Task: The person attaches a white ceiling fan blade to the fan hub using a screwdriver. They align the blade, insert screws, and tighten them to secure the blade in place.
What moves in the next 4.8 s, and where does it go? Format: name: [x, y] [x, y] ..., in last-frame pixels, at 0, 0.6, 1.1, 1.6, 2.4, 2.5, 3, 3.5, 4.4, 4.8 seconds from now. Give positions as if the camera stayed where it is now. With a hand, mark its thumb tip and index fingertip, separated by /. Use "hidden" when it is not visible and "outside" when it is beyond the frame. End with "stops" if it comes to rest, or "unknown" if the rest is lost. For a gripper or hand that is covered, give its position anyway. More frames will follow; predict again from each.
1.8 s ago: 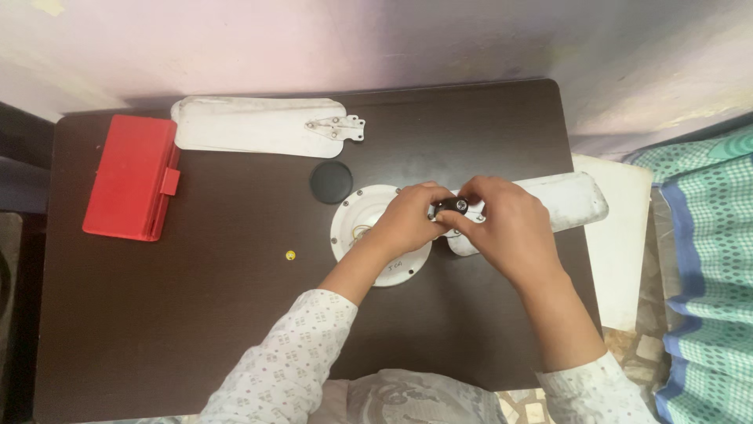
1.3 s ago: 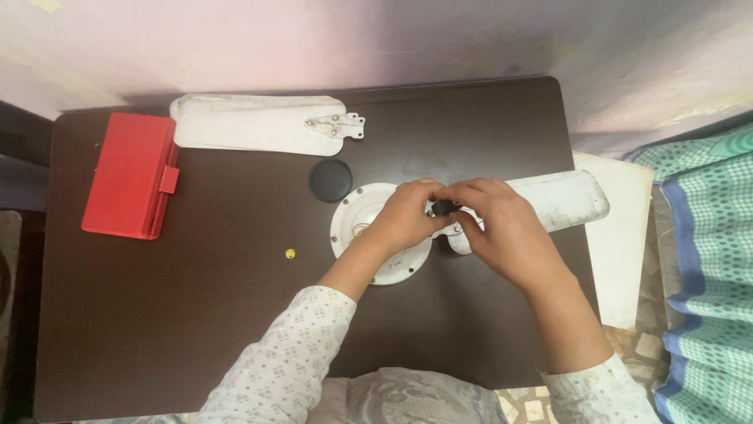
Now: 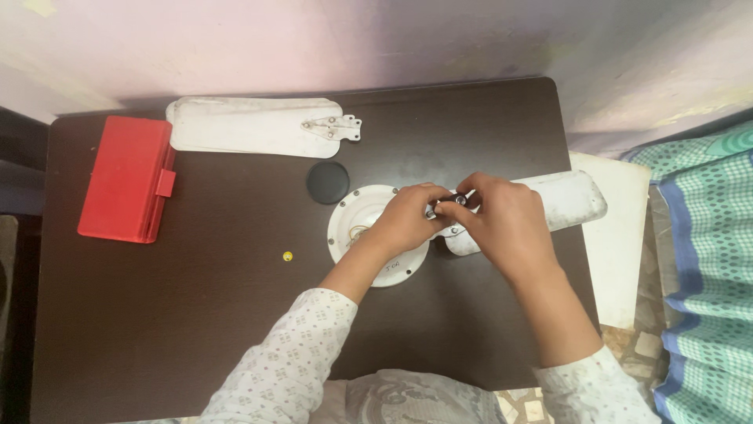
white fan blade: [546, 204] [546, 204] [546, 204] [546, 204] [546, 204] [546, 204] [546, 204] [546, 204] [521, 204] [511, 217]
left hand: [453, 222]/[454, 203] [451, 221]/[449, 198] [451, 224]/[452, 206] [453, 223]/[454, 203] [455, 222]/[456, 198] [455, 223]/[455, 203] [450, 222]/[455, 202] [453, 223]/[452, 207] [399, 250]/[405, 209] [395, 247]/[409, 212]
right hand: [443, 208]/[462, 196] [447, 218]/[439, 187] [443, 211]/[454, 189] [446, 213]/[459, 190] [455, 216]/[447, 192] [457, 215]/[449, 195] [444, 212]/[462, 199] [442, 210]/[467, 203] [450, 229]/[468, 203] [467, 218]/[463, 216]

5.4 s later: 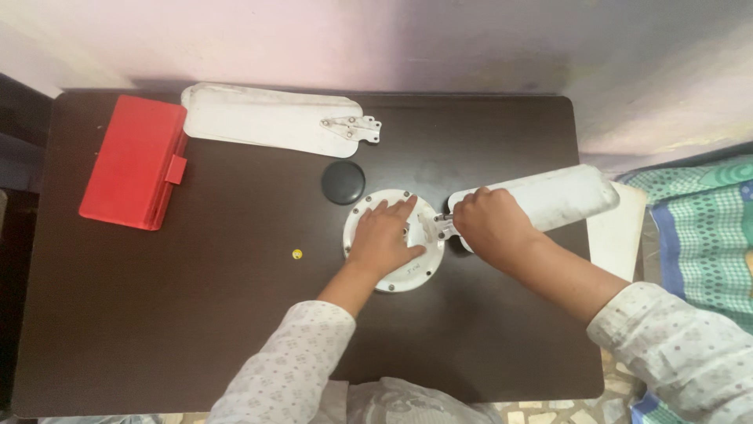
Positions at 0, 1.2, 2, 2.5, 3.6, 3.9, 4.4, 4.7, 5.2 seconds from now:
white fan blade: [535, 204] [525, 193] [516, 180] [514, 184] [521, 181] [526, 173] [535, 174] [539, 174] [553, 172]
left hand: [421, 254]/[412, 198] [410, 280]/[412, 221] [410, 276]/[407, 219] [409, 278]/[408, 220] [410, 274]/[409, 218] [412, 270]/[408, 214] [408, 267]/[405, 210] stops
right hand: [481, 226]/[481, 220] [468, 215]/[474, 215] [496, 244]/[477, 222] [492, 247]/[479, 232] [461, 239]/[465, 201] [469, 223]/[489, 218] [472, 218]/[462, 191] [471, 215]/[471, 201] [476, 218]/[470, 194]

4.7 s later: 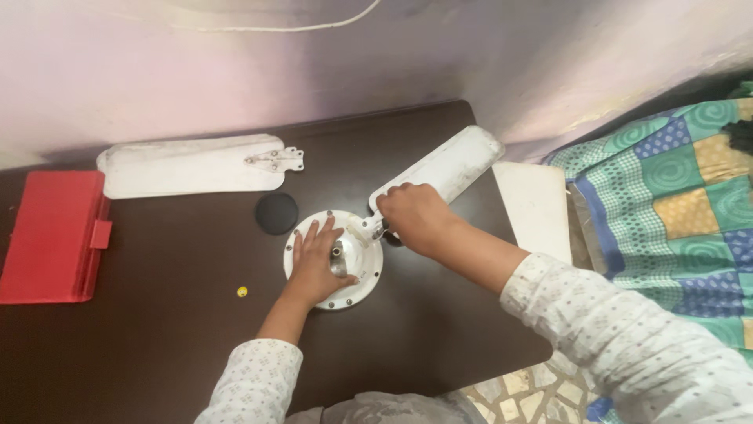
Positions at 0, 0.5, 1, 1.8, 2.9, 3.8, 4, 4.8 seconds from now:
black-handled screwdriver: [386, 226] [393, 227] [385, 226] [387, 232] [395, 229] [401, 237] [401, 236] [389, 228]
white fan blade: [440, 177] [455, 172] [447, 172] [431, 181] [432, 186] [439, 193] [442, 195] [468, 193]
left hand: [356, 285]/[342, 231] [357, 283]/[339, 230] [359, 285]/[342, 232] [358, 282]/[342, 229] [357, 289]/[348, 236] [354, 291]/[349, 238] [356, 293]/[349, 239] [301, 263]/[287, 247]
right hand: [395, 225]/[391, 212] [400, 226]/[390, 206] [390, 221]/[390, 216] [389, 237]/[404, 229] [393, 238]/[414, 224] [402, 238]/[417, 229] [402, 241]/[416, 231] [408, 235]/[401, 242]

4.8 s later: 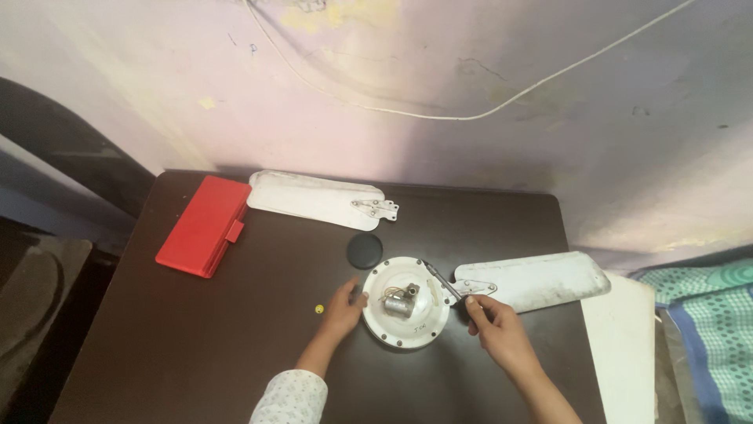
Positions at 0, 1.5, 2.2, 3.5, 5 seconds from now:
black-handled screwdriver: [452, 290] [412, 280] [412, 274] [398, 268] [403, 270]
round white fan hub: [406, 303] [406, 307] [396, 306] [389, 310] [387, 314]
white fan blade: [531, 283] [511, 281] [502, 284] [497, 294] [483, 319]
round black lid: [365, 251] [363, 266] [259, 273] stops
left hand: [365, 295]/[357, 278] [355, 286]/[356, 280] [400, 344]/[372, 275] [401, 345]/[376, 273] [395, 350]/[382, 274]
right hand: [468, 302]/[458, 306] [420, 284]/[421, 282] [412, 281]/[416, 269] [401, 274]/[417, 272] [405, 270]/[423, 267]

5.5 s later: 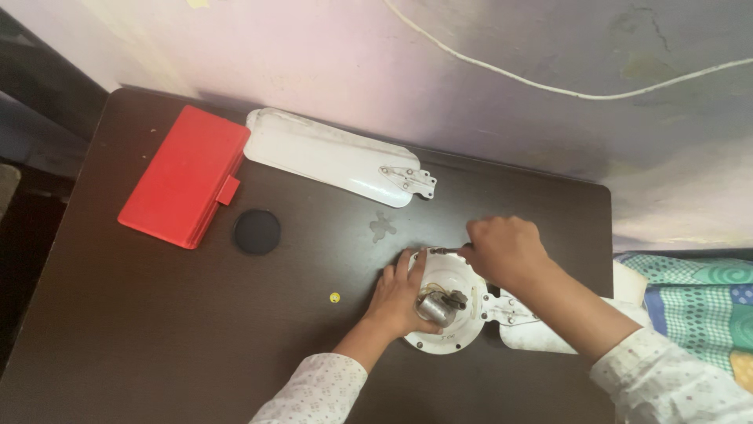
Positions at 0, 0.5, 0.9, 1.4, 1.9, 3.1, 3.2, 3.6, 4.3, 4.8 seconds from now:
right hand: [461, 252]/[477, 246] [459, 257]/[480, 248] [459, 252]/[482, 254] [461, 254]/[479, 246] [462, 254]/[478, 238] [458, 241]/[479, 242] [461, 246]/[471, 230] [459, 255]/[472, 239] [461, 252]/[468, 237] [463, 248]/[486, 253]

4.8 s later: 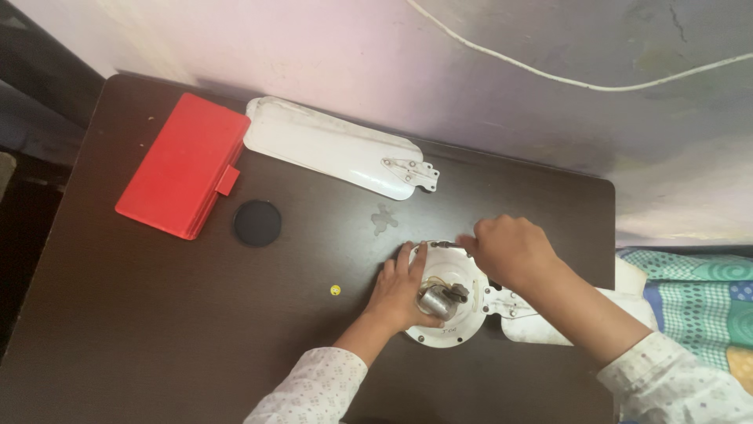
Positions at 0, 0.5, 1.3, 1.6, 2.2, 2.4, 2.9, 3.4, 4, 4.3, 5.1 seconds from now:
black-handled screwdriver: [462, 245] [460, 244] [459, 244] [464, 239] [477, 256] [476, 262] [458, 259] [456, 253] [455, 254] [448, 244] [453, 249]
white fan blade: [575, 316] [575, 316] [575, 316] [575, 316] [575, 316] [575, 316] [575, 316] [587, 286] [567, 293] [565, 292] [552, 327]
small metal screw: [433, 244] [433, 244] [428, 244] [427, 238] [368, 250] stops
left hand: [437, 331]/[421, 244] [428, 262]/[418, 225] [421, 247]/[431, 242] [423, 245]/[428, 240] [370, 258]/[368, 251] [373, 262]/[369, 246] [410, 267]/[405, 248] [413, 268]/[407, 249] [413, 267]/[409, 249] [413, 267]/[409, 248] [412, 256]/[412, 241]
right hand: [467, 244]/[489, 249] [466, 238]/[483, 244] [469, 246]/[476, 236] [482, 252]/[483, 236] [492, 273]/[497, 257] [491, 280]/[491, 261] [473, 273]/[471, 254] [472, 266]/[466, 248] [470, 265]/[467, 249] [461, 249]/[456, 236] [453, 254]/[469, 253]

